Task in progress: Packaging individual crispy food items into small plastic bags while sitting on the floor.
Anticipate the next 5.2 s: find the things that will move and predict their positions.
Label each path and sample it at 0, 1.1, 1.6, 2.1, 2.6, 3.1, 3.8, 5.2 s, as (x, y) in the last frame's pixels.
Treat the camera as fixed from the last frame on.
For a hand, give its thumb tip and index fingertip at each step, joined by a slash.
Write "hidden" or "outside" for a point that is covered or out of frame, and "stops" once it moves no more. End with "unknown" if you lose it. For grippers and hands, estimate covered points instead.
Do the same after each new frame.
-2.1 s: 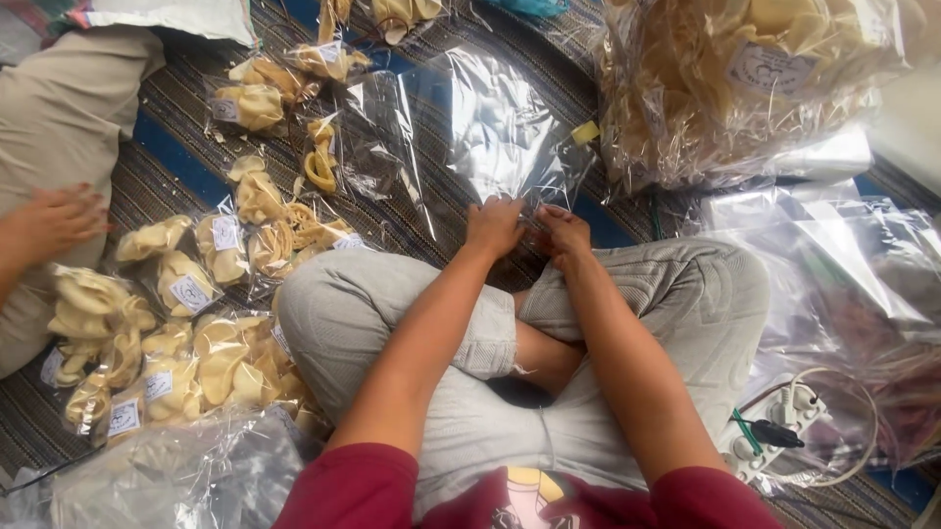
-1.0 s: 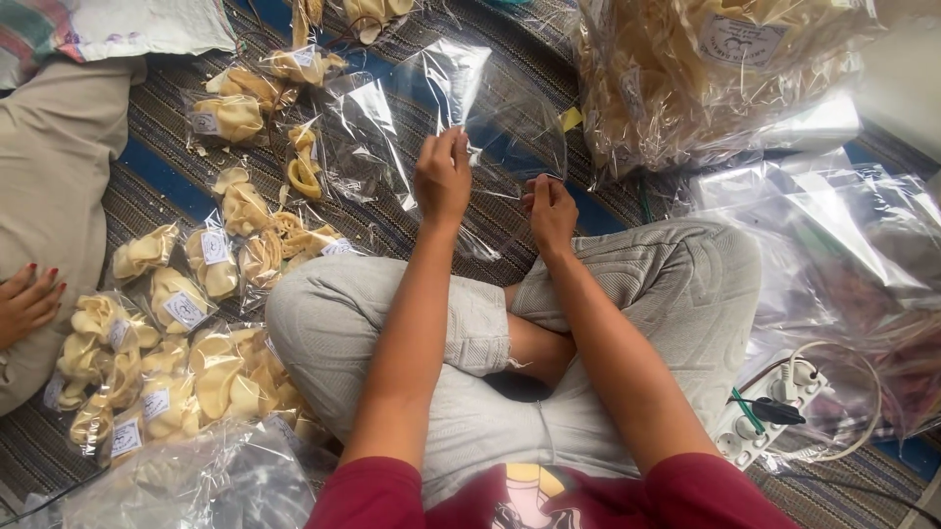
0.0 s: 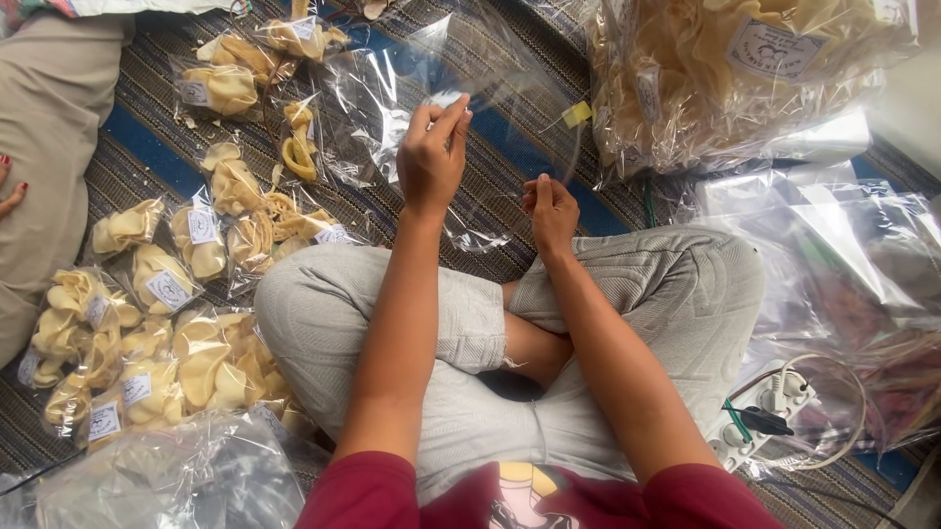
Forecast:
large clear plastic bag: (493, 118) (472, 126) (482, 137) (484, 134) (478, 118) stops
small labeled packet of crackers: (198, 240) (198, 240) (198, 240) (191, 233) (285, 146) (528, 179) (524, 198) (517, 217)
left hand: (463, 112)/(461, 100) (507, 165)/(514, 138) (196, 127)/(155, 108) (222, 257)/(189, 258) (289, 201)/(254, 166) (479, 194)/(493, 171) (465, 161)/(467, 156) (503, 188)/(507, 186)
right hand: (544, 177)/(525, 189) (551, 187)/(539, 196) (543, 195)/(531, 199) (543, 201)/(539, 207) (553, 187)/(588, 180) (584, 177)/(579, 157) (580, 172)/(578, 162) (525, 195)/(526, 195)

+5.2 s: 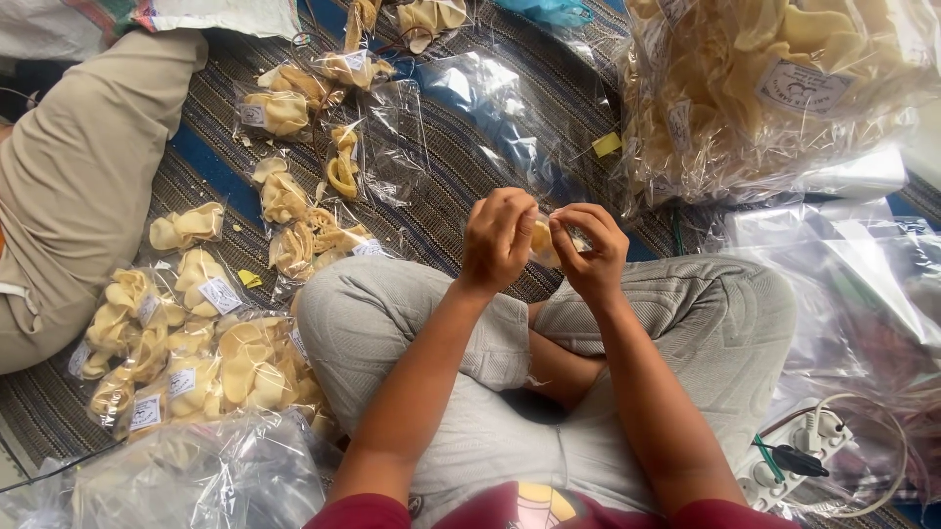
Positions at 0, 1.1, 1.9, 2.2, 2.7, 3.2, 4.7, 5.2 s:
small labeled packet of crackers: (544, 238) (482, 202) (485, 192) (488, 179) (519, 192) (548, 216) (545, 231) (531, 245)
left hand: (532, 209)/(535, 207) (405, 166)/(410, 163) (389, 164)/(395, 168) (395, 164)/(403, 166) (431, 170)/(438, 173) (500, 180)/(494, 161) (532, 211)/(524, 201) (532, 208)/(525, 203)
right hand: (553, 217)/(554, 217) (617, 198)/(611, 223) (640, 215)/(650, 238) (601, 208)/(604, 214) (577, 208)/(578, 200) (595, 204)/(593, 203) (579, 212)/(581, 212) (564, 226)/(564, 220)

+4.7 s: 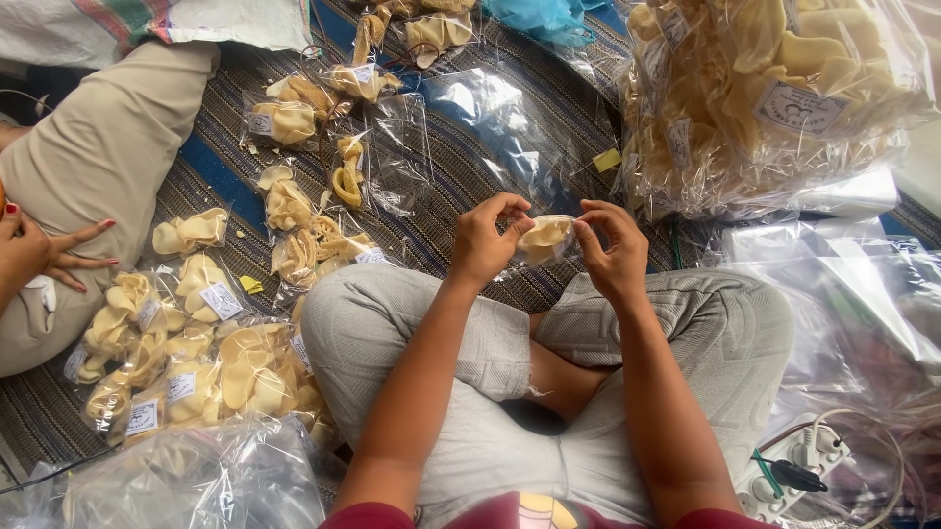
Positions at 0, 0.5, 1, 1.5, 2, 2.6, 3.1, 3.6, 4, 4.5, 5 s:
small labeled packet of crackers: (545, 238) (531, 251) (533, 256) (543, 250) (543, 247) (500, 226) (525, 201) (532, 224) (539, 226) (542, 225) (531, 228)
left hand: (533, 219)/(525, 209) (532, 216)/(526, 211) (525, 205)/(525, 201) (550, 219)/(550, 215) (540, 213)/(544, 212) (470, 182)/(471, 186) (444, 188)/(442, 191) (477, 175)/(484, 176) (487, 182)/(489, 187) (483, 184)/(483, 192) (461, 180)/(468, 186)
right hand: (579, 220)/(580, 220) (564, 233)/(563, 228) (565, 229)/(562, 232) (553, 232)/(551, 222) (551, 228)/(551, 225) (583, 217)/(584, 224) (562, 225)/(564, 202) (576, 229)/(586, 202) (601, 210)/(599, 190) (609, 205)/(610, 196) (605, 210)/(602, 208)

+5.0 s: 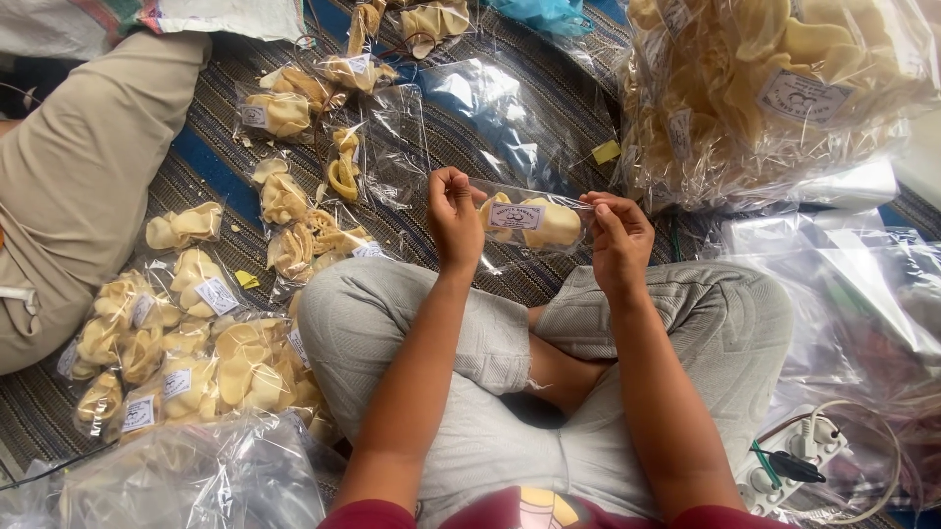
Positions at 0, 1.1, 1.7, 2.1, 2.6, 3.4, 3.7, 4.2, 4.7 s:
small labeled packet of crackers: (529, 222) (549, 242) (542, 244) (529, 237) (488, 217) (504, 208) (516, 209) (532, 239) (539, 237)
left hand: (458, 173)/(466, 180) (551, 209)/(551, 213) (540, 203)/(539, 212) (513, 193)/(514, 200) (428, 172)/(440, 175) (416, 166)/(427, 171) (438, 191)/(445, 192) (509, 174)/(502, 165) (518, 184)/(526, 187)
right hand: (604, 203)/(601, 201) (558, 218)/(560, 215) (556, 220)/(558, 222) (553, 224)/(555, 225) (581, 224)/(584, 223) (600, 231)/(614, 256) (560, 264)/(561, 220) (552, 225)/(555, 214) (573, 215)/(564, 211)

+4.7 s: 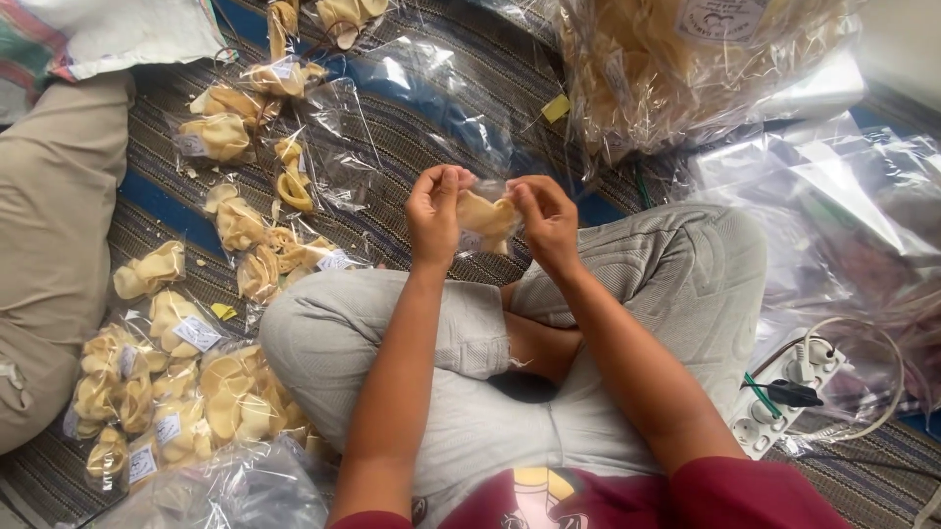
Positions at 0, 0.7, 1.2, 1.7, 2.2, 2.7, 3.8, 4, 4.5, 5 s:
large clear plastic bag: (448, 129) (448, 129) (448, 129) (448, 129) (448, 129) (448, 140) (452, 149) (450, 146) (456, 151) (453, 153)
small labeled packet of crackers: (485, 217) (497, 219) (444, 211) (530, 167) (555, 161) (561, 154) (554, 167) (552, 169) (553, 235) (522, 216)
left hand: (450, 168)/(461, 169) (490, 193)/(496, 194) (358, 184)/(368, 183) (310, 195)/(343, 204) (506, 234)/(502, 204) (506, 230)/(500, 212) (499, 217)/(495, 217) (500, 213)/(496, 216) (487, 193)/(486, 195) (501, 194)/(507, 190)
right hand: (514, 189)/(504, 186) (509, 198)/(511, 197) (532, 193)/(523, 172) (547, 193)/(549, 168) (577, 177)/(578, 157) (585, 170)/(586, 150) (576, 180)/(577, 164) (574, 183)/(576, 167) (568, 226)/(573, 229) (528, 213)/(537, 195)

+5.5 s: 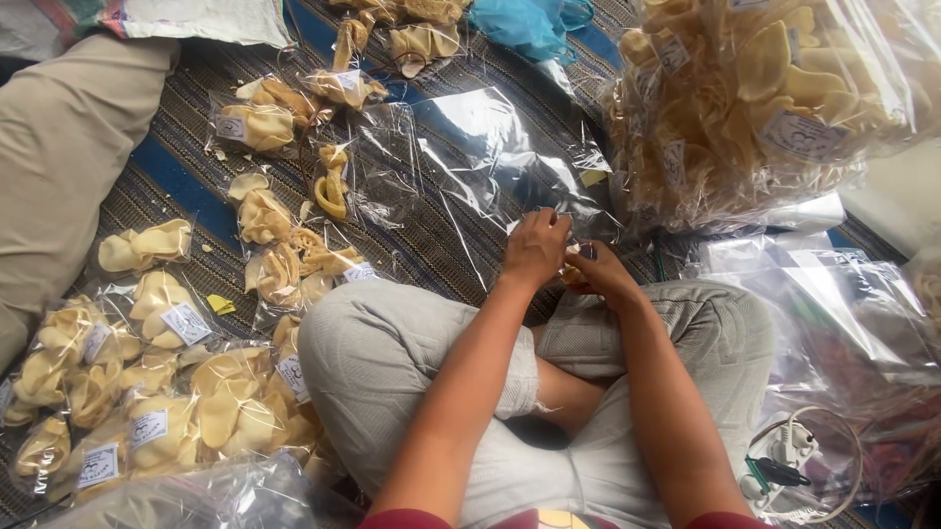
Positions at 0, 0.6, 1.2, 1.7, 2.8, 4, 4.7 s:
large clear plastic bag: (503, 184) (500, 189) (520, 185) (525, 191) (521, 192) (523, 172) (533, 165)
small labeled packet of crackers: (569, 259) (557, 230) (572, 215) (575, 216) (556, 222) (547, 207) (556, 182)
left hand: (561, 230)/(564, 227) (581, 238)/(579, 228) (587, 251)/(586, 245) (588, 257)/(590, 250) (558, 321)/(549, 292) (559, 249)/(576, 225) (595, 280)/(594, 276)
right hand: (561, 250)/(580, 244) (573, 244)/(580, 240) (589, 235)/(592, 233) (588, 235)/(590, 232) (565, 248)/(572, 235) (582, 205)/(570, 208) (542, 208)/(561, 193)

